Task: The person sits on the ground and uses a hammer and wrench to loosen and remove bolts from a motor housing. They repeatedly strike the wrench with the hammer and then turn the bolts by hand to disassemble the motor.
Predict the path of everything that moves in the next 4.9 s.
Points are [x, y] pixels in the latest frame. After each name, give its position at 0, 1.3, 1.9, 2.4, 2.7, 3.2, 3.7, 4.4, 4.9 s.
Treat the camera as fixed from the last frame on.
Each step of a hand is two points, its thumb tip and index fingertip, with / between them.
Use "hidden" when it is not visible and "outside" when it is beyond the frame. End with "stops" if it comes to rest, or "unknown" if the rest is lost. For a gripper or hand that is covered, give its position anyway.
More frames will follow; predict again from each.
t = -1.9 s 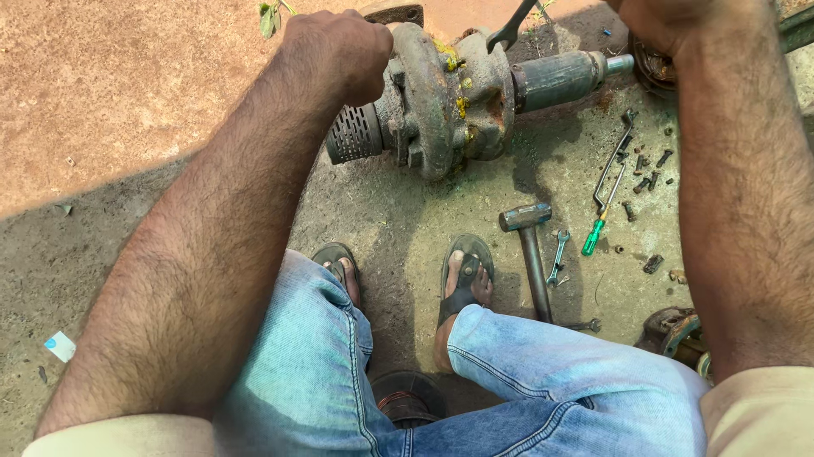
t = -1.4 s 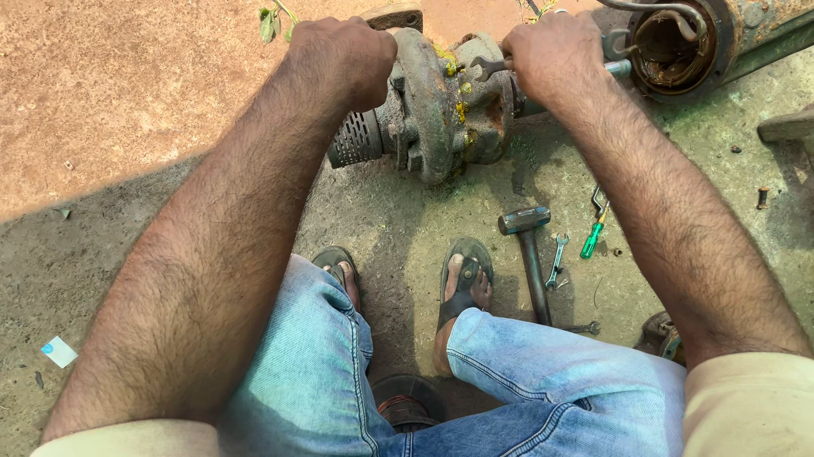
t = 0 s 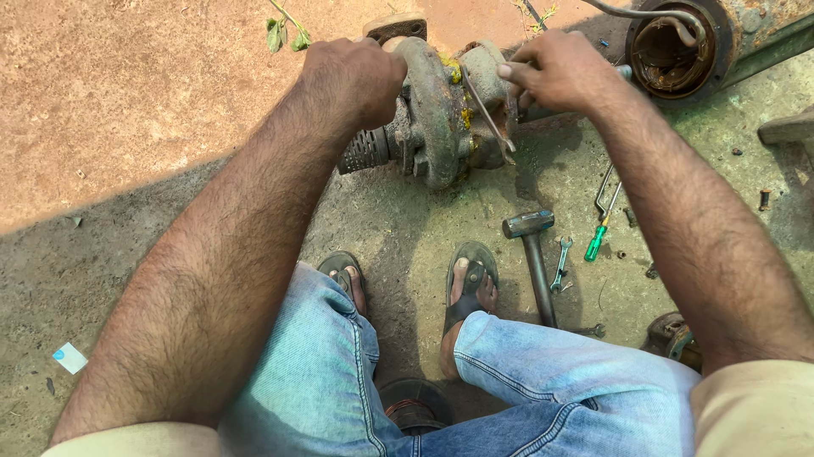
rusty open-ended wrench: [486, 112] [510, 129] [499, 128] [499, 132] [500, 131] [497, 134] [495, 142] [489, 145] [487, 147]
sledge hammer with blue-marked head: [537, 264] [626, 201] [672, 171] [636, 188] [588, 194] [583, 198] [584, 204] [560, 206] [549, 220]
left hand: [376, 93]/[372, 88] [509, 133]/[530, 114] [500, 131]/[518, 116] [499, 133]/[520, 116] [495, 137]/[522, 117] [492, 140]/[517, 123] [492, 145]/[516, 126] [488, 152]/[510, 135] [486, 154]/[507, 138]
right hand: [507, 76]/[515, 85] [597, 238]/[606, 234] [622, 223]/[638, 205] [602, 231]/[622, 217] [581, 248]/[594, 230] [569, 249]/[585, 230] [572, 251]/[587, 229] [563, 257]/[577, 237] [551, 264]/[559, 247]

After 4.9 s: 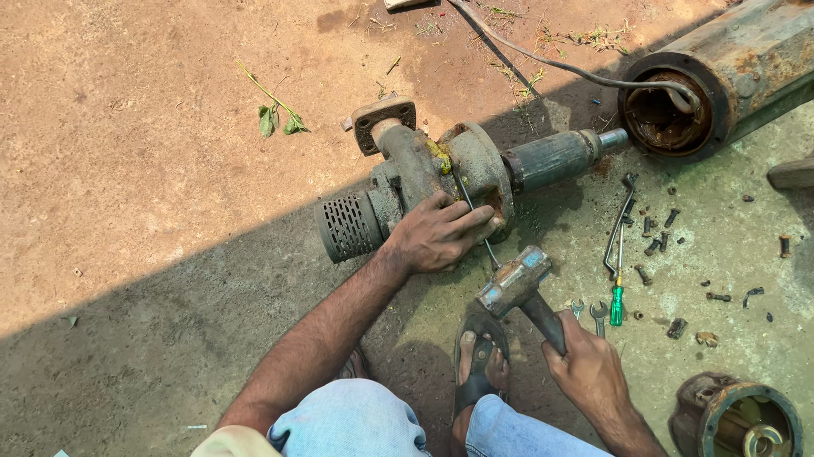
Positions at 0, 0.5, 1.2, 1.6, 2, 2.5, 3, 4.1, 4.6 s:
rusty open-ended wrench: [477, 221] [484, 222] [486, 255] [487, 271] [487, 285] [590, 285] [565, 108] [459, 92] [462, 89]
left hand: [474, 238]/[495, 220] [471, 242]/[484, 218] [464, 229]/[479, 219] [462, 228]/[474, 218] [461, 227]/[473, 219] [464, 229]/[475, 216] [464, 232]/[478, 219] [464, 232]/[478, 218] [469, 155]/[445, 113]
right hand: [552, 346]/[559, 325] [542, 350]/[550, 324] [533, 340]/[549, 331] [481, 295]/[489, 271] [489, 297]/[488, 287] [561, 269]/[568, 262] [637, 64]/[582, 100] [455, 33]/[449, 69] [490, 29]/[456, 49]

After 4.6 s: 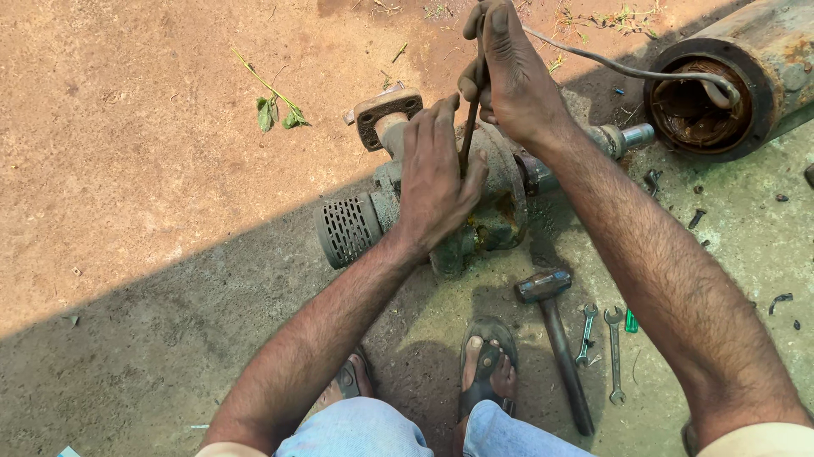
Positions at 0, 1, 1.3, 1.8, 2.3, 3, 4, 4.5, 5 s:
rusty open-ended wrench: [476, 91] [464, 96] [458, 94] [466, 89] [480, 95] [488, 95] [495, 117] [500, 143] [509, 126]
sledge hammer with blue-marked head: [556, 331] [553, 335] [607, 323] [591, 40] outside outside outside outside [733, 161]
left hand: [482, 159]/[457, 115] [463, 139]/[470, 118] [466, 133]/[465, 117] [475, 128]/[464, 108] [470, 140]/[464, 113] [471, 145]/[474, 112] [475, 145]/[481, 118] [489, 163]/[489, 138] [483, 184]/[494, 124]
right hand: [509, 27]/[470, 45] [542, 344]/[560, 322] [582, 324]/[590, 327] [583, 94]/[599, 69] outside outside outside outside [757, 199]/[756, 145]

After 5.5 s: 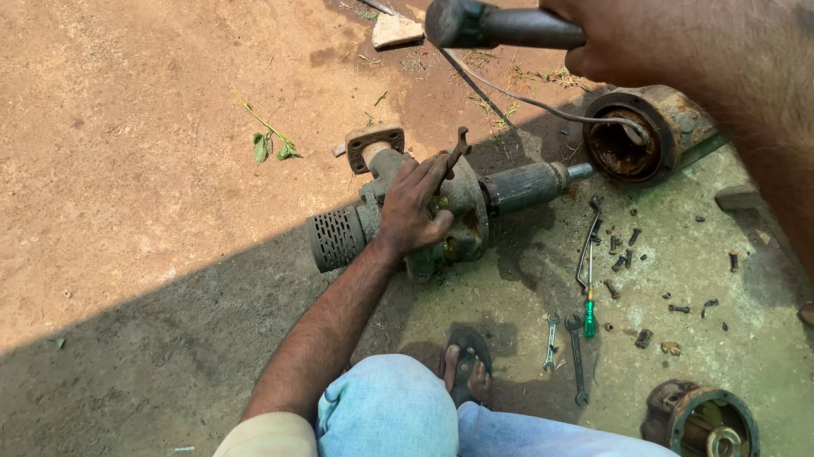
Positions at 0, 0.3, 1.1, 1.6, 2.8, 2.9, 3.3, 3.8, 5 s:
rusty open-ended wrench: [452, 157] [454, 171] [452, 196] [435, 201] [433, 234] [431, 234] [509, 213] [447, 124] [457, 230]
sledge hammer with blue-marked head: [547, 29] [558, 66] [521, 308] hidden [489, 321] stops
left hand: [445, 209]/[442, 155] [442, 213]/[448, 163] [426, 199]/[430, 161] [397, 196]/[388, 163] [390, 172]/[390, 144] stops
right hand: [597, 80]/[596, 54] [597, 103]/[580, 75] [522, 318]/[526, 298] unknown

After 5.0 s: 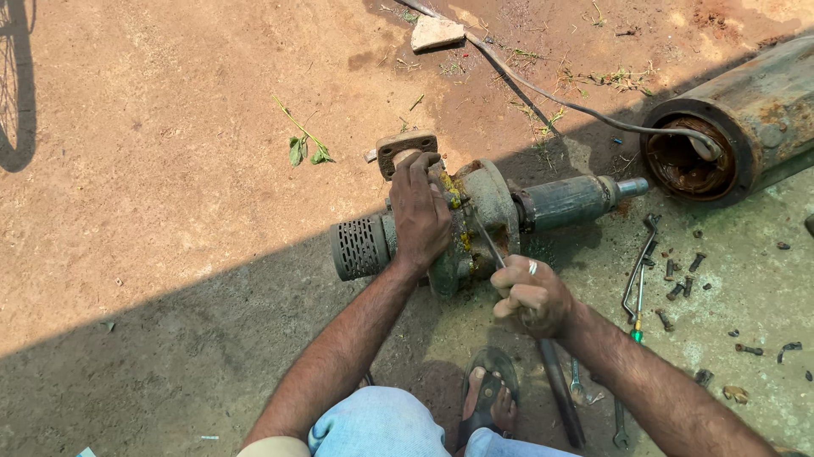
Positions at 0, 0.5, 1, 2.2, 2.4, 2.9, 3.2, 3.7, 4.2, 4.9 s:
rusty open-ended wrench: [497, 256] [483, 126] [476, 137] [477, 132] [491, 173] [534, 163] [486, 123] [464, 138] [456, 141] [529, 227]
right hand: [497, 271]/[514, 272] [485, 60]/[470, 71] [478, 86]/[469, 98] [482, 85]/[470, 92] [487, 183]/[487, 187] [558, 140]/[539, 158] [501, 65]/[484, 96] [454, 105]/[453, 124] [448, 122]/[458, 121] [533, 230]/[520, 228]

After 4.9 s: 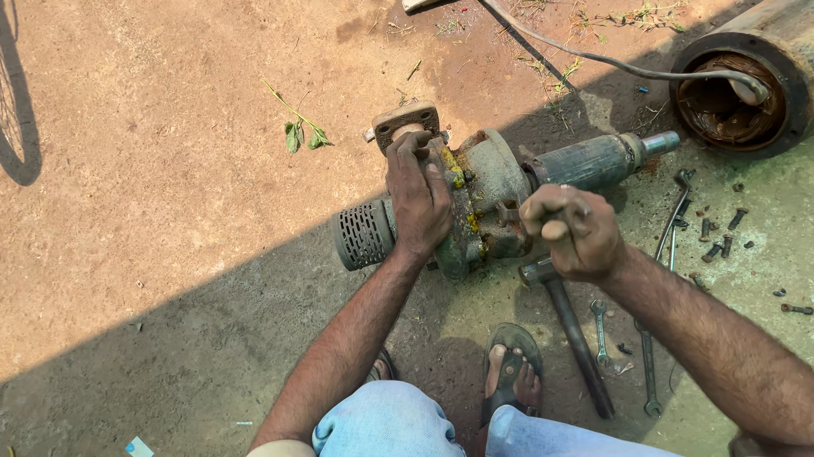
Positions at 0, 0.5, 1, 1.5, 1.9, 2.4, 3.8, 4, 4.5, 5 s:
rusty open-ended wrench: [541, 218] [475, 105] [454, 121] [451, 122] [496, 224] [558, 177] [430, 138] [438, 117] [513, 243] [463, 101]
left hand: [428, 169]/[425, 139] [428, 168]/[428, 139] [425, 169]/[427, 140] [425, 168]/[428, 140] [424, 166]/[425, 137] [438, 168]/[421, 130] [423, 155]/[397, 129] stops
right hand: [544, 223]/[531, 218] [471, 43]/[458, 70] [444, 102]/[457, 105] [441, 104]/[456, 104] [489, 250]/[492, 227] [559, 171]/[544, 169] [417, 104]/[432, 108] [429, 83]/[438, 93] [507, 253]/[510, 235] [462, 42]/[457, 68]

